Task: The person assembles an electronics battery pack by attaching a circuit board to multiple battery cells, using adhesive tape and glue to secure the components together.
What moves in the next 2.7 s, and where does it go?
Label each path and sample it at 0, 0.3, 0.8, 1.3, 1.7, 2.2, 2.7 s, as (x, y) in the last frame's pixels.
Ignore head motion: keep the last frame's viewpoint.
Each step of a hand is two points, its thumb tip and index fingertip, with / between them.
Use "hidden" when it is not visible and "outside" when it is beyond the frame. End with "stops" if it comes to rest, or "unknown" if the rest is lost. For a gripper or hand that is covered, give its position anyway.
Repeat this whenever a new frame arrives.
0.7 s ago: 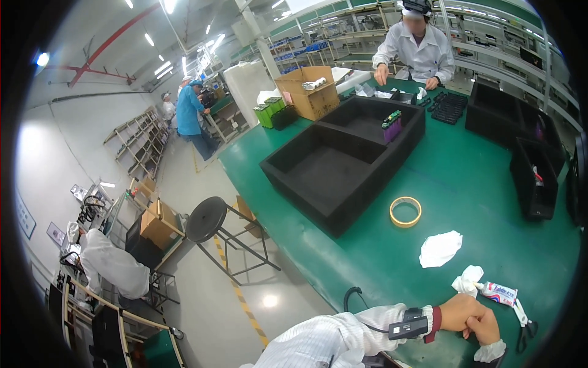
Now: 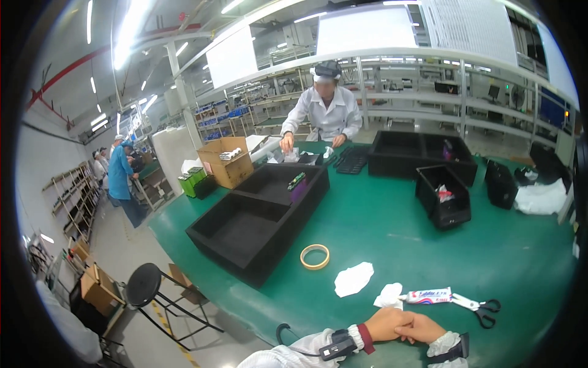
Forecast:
left hand: (408, 327)/(407, 325) (405, 326)/(406, 326) (391, 343)/(394, 338) (390, 340)/(390, 334) (386, 338)/(389, 332) (389, 342)/(393, 336) (394, 335)/(395, 330)
right hand: (394, 329)/(395, 326) (391, 325)/(391, 324) (384, 335)/(387, 336) (380, 333)/(380, 335) (379, 331)/(381, 333) (383, 337)/(379, 337) (383, 329)/(383, 330)

